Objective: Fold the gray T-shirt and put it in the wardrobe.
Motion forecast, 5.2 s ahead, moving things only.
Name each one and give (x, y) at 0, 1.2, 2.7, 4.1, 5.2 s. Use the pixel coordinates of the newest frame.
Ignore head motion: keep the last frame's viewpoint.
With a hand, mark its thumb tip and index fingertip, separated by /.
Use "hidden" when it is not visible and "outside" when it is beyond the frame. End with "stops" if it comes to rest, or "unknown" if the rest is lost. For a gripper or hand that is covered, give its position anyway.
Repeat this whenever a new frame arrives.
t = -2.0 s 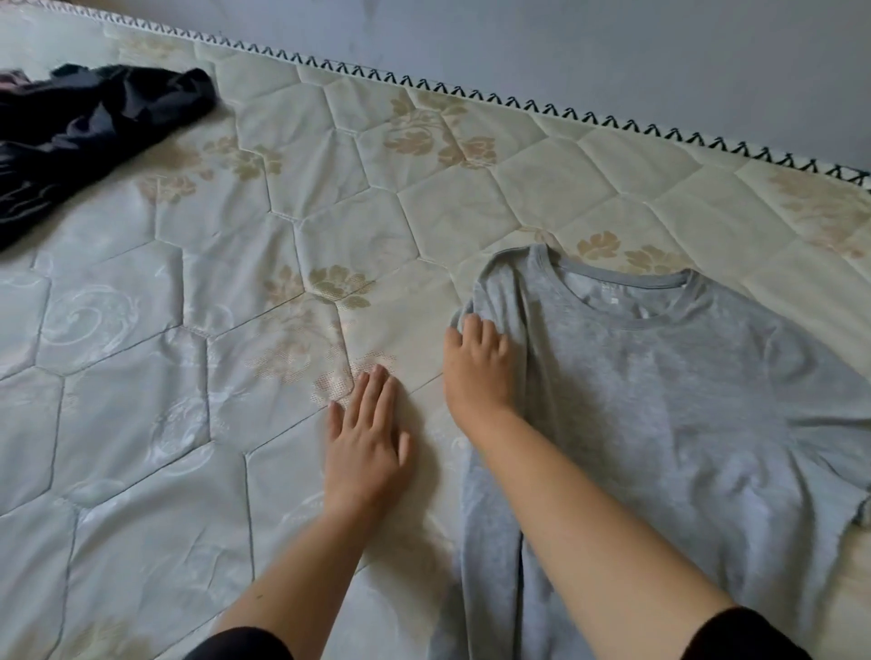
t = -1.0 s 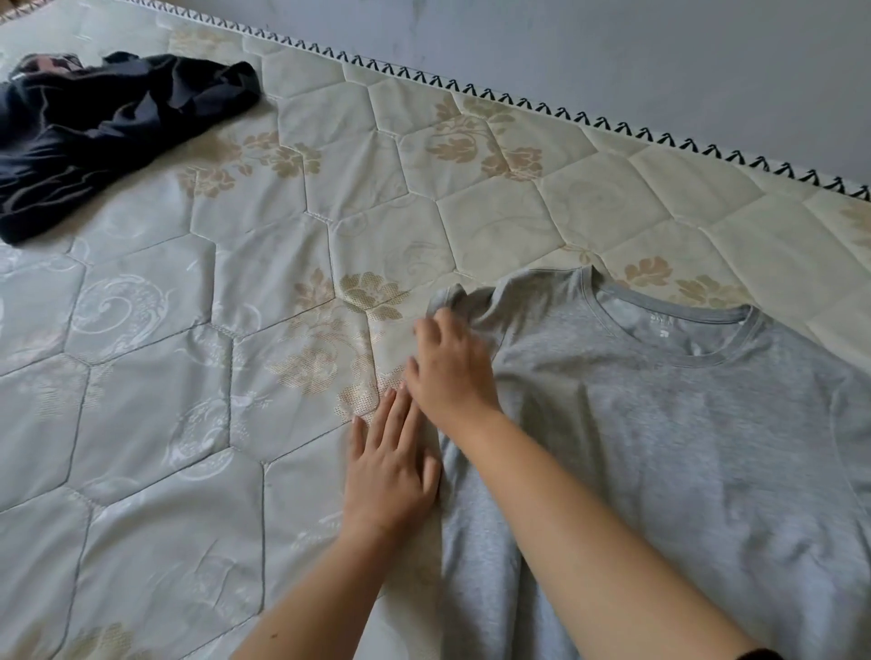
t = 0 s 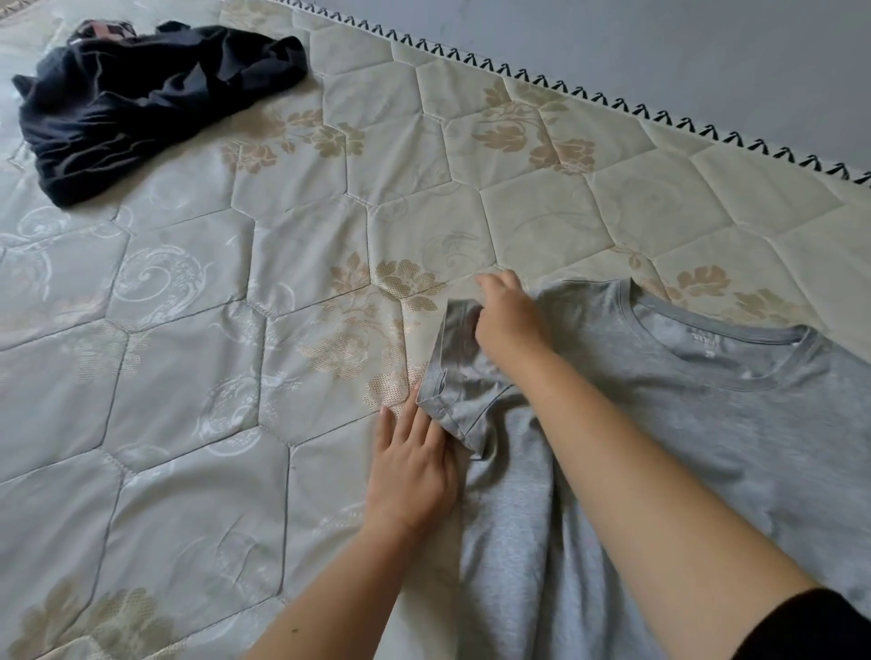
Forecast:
gray T-shirt: (694, 544) (691, 536) (714, 550) outside outside
left hand: (451, 435)/(445, 404) (448, 435)/(441, 403) (448, 436)/(440, 424) (416, 649)/(405, 566) outside
right hand: (496, 305)/(481, 280) (437, 336)/(464, 292) (471, 377)/(496, 331) outside outside

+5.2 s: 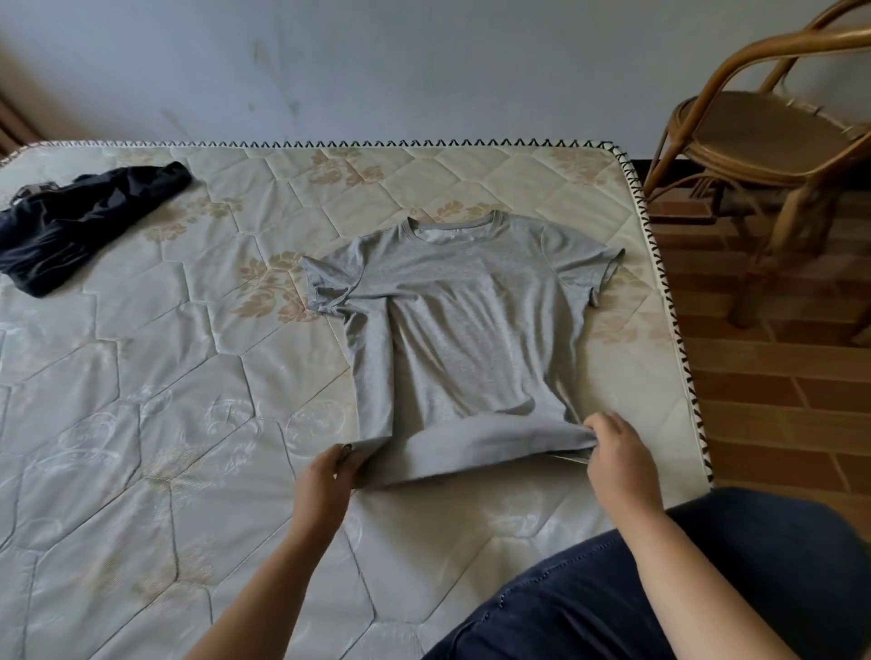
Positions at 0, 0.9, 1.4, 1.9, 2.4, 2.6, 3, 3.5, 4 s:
gray T-shirt: (460, 340) (459, 356) (461, 357) (463, 354) (470, 354) (462, 363) (462, 370) (459, 372) (460, 377)
left hand: (354, 451)/(353, 467) (420, 558)/(405, 503) (456, 500)/(416, 464) (367, 482)/(366, 457) (249, 495)/(260, 475) (276, 511)/(266, 507) (275, 495)/(271, 480) (247, 508)/(264, 487) (283, 496)/(288, 479)
right hand: (609, 458)/(589, 442) (631, 450)/(618, 444) (651, 439)/(631, 433) (654, 439)/(646, 423) (682, 449)/(661, 435) (669, 466)/(650, 466) (662, 467)/(645, 471) (664, 475)/(646, 492) (658, 476)/(648, 474)

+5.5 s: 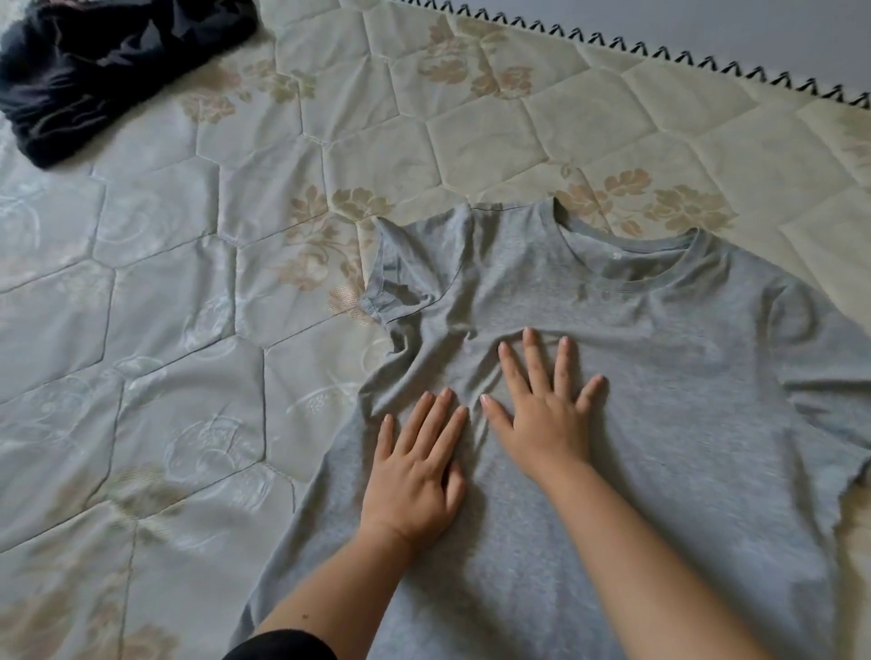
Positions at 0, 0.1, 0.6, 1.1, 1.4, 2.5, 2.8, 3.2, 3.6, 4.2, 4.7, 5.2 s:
gray T-shirt: (599, 469) (599, 469) (599, 469) (599, 469) (599, 469) (583, 486) (590, 455) (590, 455) (586, 414) (589, 410) (611, 447) (606, 449)
left hand: (456, 464)/(459, 405) (457, 466)/(460, 404) (458, 467)/(461, 406) (460, 465)/(462, 400) (458, 463)/(460, 401) (480, 392)/(461, 390) (489, 385)/(486, 322) (485, 385)/(484, 332) (495, 385)/(491, 314) (487, 392)/(485, 342) (482, 387)/(467, 401) (483, 385)/(466, 401)
right hand: (481, 392)/(504, 338) (470, 366)/(493, 316) (512, 403)/(529, 348) (691, 494)/(712, 455) (591, 475)/(623, 431) (628, 480)/(655, 428) (578, 470)/(618, 428) (496, 358)/(507, 333) (387, 264)/(396, 242) (484, 213)/(480, 187) (539, 293)/(556, 312) (521, 327)/(557, 329)

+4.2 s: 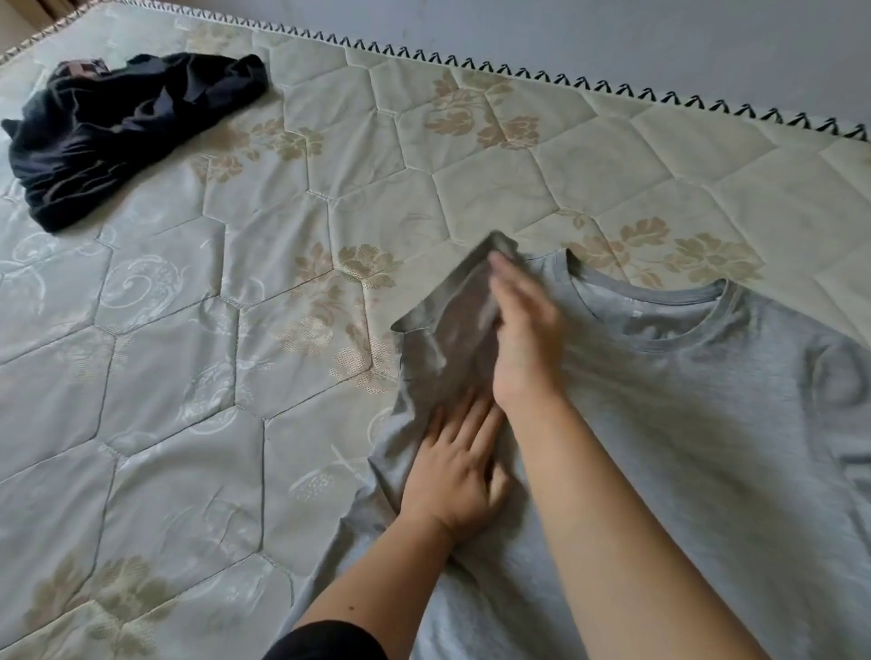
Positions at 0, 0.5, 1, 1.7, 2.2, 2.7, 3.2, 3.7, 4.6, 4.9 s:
gray T-shirt: (619, 510) (643, 529) (637, 533) (627, 570) (627, 570) (636, 553) (626, 549) stops
left hand: (500, 462)/(495, 404) (494, 458)/(479, 471) (495, 456)/(477, 471) (496, 468)/(476, 470) (528, 415)/(513, 358) (507, 453)/(503, 388) (501, 444)/(498, 390) (495, 454)/(499, 392) (516, 441)/(499, 390) (682, 514)/(668, 435)
right hand: (489, 278)/(484, 252) (551, 354)/(569, 370) (533, 391)/(572, 390) (567, 481)/(613, 430) (566, 507)/(562, 455) (515, 398)/(502, 373) (562, 358)/(574, 313) (518, 347)/(518, 302) (719, 544)/(724, 495) (727, 530)/(741, 472)

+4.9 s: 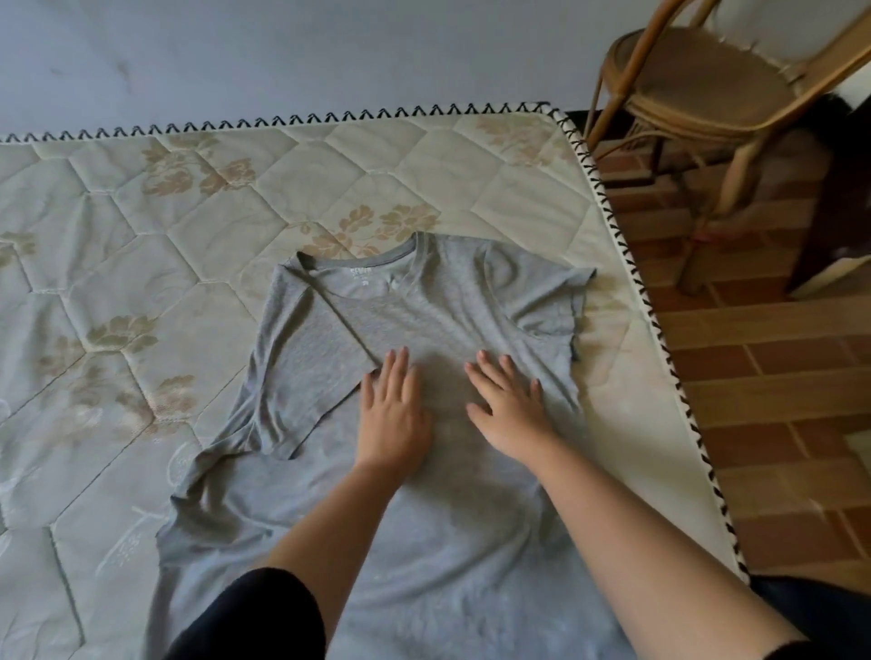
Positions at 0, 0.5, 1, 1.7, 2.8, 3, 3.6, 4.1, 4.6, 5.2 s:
gray T-shirt: (395, 469) (407, 453) (407, 450) (385, 454) (393, 465) (393, 465) (393, 465) (393, 465) (393, 465) (425, 462)
left hand: (422, 399)/(410, 353) (439, 397)/(426, 353) (439, 399)/(427, 354) (438, 402)/(422, 373) (414, 385)/(400, 346) (410, 383)/(391, 343) (409, 380)/(388, 336) (412, 379)/(388, 332) (391, 414)/(386, 364) (203, 543)/(153, 545)
right hand: (467, 396)/(466, 355) (550, 315)/(577, 305) (542, 290)/(550, 288) (477, 426)/(464, 389) (403, 300)/(401, 261) (400, 276)/(407, 240) (458, 326)/(461, 291) (454, 393)/(456, 370) (429, 447)/(424, 406) (360, 513)/(352, 476)

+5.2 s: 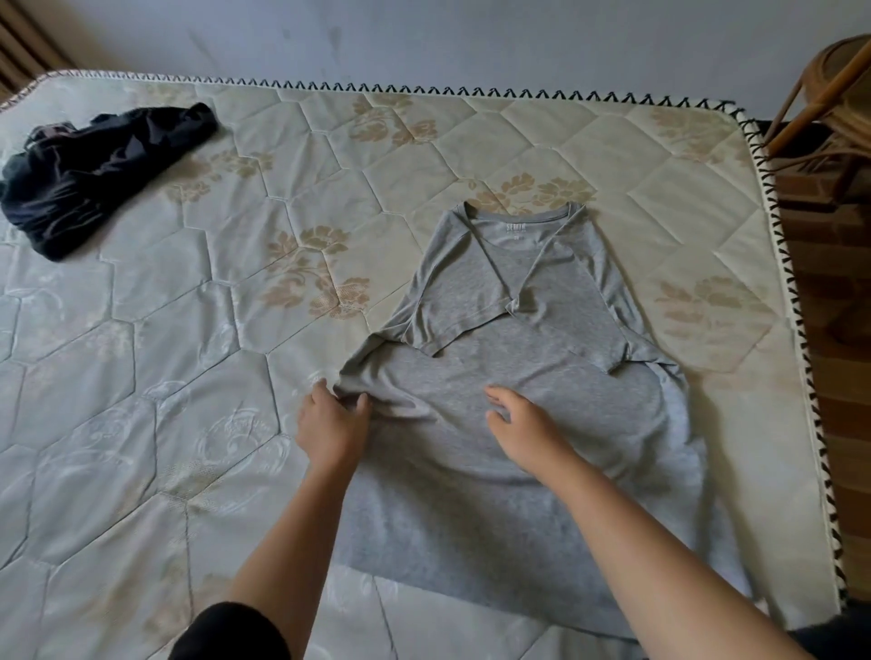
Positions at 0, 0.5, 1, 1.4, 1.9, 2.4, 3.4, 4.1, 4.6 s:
gray T-shirt: (524, 408) (566, 411) (562, 412) (561, 408) (560, 409) (562, 406) (560, 411) (549, 406) (548, 412)
left hand: (364, 396)/(329, 388) (532, 430)/(552, 408) (498, 481)/(489, 469) (531, 520)/(514, 491) (527, 566)/(503, 550) (421, 520)/(416, 536) (437, 559)/(412, 556) (629, 537)/(635, 540) (709, 506)/(700, 520)
right hand: (488, 406)/(482, 382) (547, 383)/(538, 388) (517, 429)/(521, 445) (535, 482)/(547, 491) (530, 530)/(537, 529) (527, 551)/(530, 547) (542, 548)/(547, 558) (717, 539)/(754, 537) (693, 516)/(697, 497)

